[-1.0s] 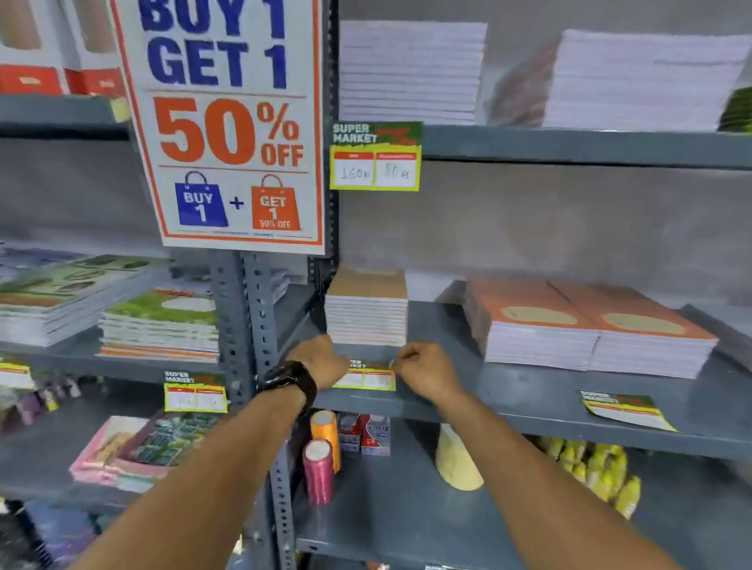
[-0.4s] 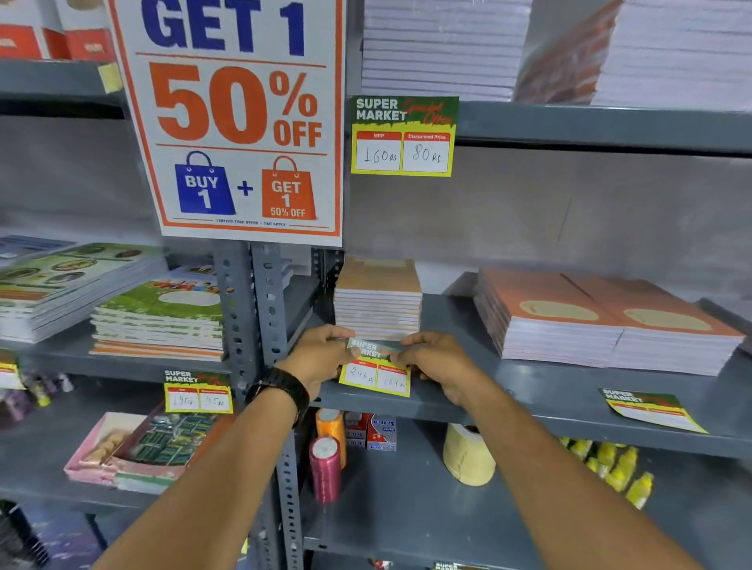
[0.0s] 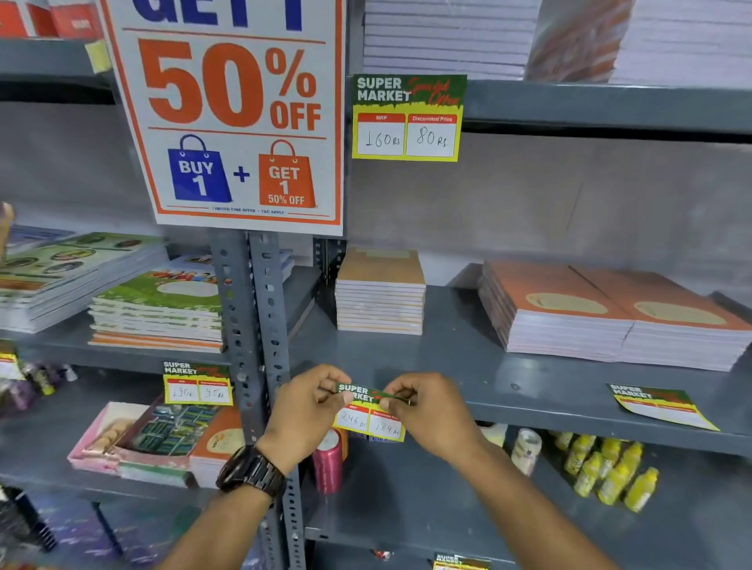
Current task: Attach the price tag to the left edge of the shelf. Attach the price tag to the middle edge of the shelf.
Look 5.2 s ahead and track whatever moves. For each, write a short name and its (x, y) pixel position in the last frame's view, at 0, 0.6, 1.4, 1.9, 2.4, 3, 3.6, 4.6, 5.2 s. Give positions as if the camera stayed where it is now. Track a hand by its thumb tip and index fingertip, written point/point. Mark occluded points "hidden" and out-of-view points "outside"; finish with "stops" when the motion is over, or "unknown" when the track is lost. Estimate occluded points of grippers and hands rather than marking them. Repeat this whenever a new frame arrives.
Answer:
yellow and green price tag: (662, 407) (662, 407) (662, 407) (662, 407) (662, 407) (665, 407) (701, 457) (681, 446) (656, 442)
left hand: (347, 398)/(350, 388) (346, 396)/(350, 394) (391, 457)/(380, 404) (387, 454)/(375, 399) (454, 443)/(453, 394) (650, 392)/(623, 369) (687, 442)/(693, 438) (665, 431)/(664, 427) (671, 505)/(662, 442)
right hand: (385, 401)/(383, 400) (385, 393)/(391, 393) (400, 396)/(399, 396) (406, 397)/(400, 396) (493, 378)/(491, 373) (682, 406)/(674, 395) (710, 451)/(709, 449) (697, 445)/(718, 441) (715, 443)/(717, 433)

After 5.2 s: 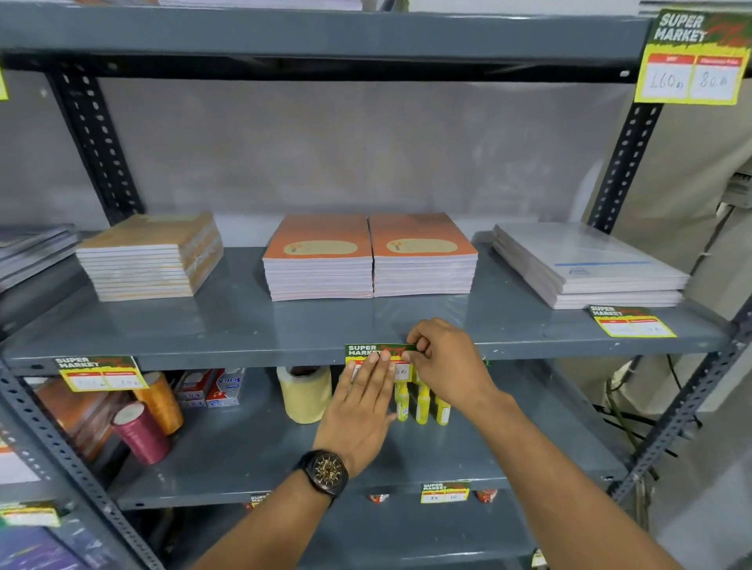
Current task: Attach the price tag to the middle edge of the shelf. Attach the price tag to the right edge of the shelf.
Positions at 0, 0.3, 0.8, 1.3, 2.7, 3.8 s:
yellow and green price tag: (631, 322) (631, 322) (631, 322) (629, 320) (649, 359) (639, 356)
left hand: (392, 413)/(383, 361) (395, 421)/(383, 362) (465, 370)/(463, 332) (608, 312)/(603, 315) (629, 347)/(616, 347) (625, 341)/(604, 341)
right hand: (409, 354)/(409, 345) (411, 353)/(410, 346) (511, 321)/(509, 319) (635, 310)/(652, 312) (654, 349)/(658, 346) (629, 389)/(628, 351)

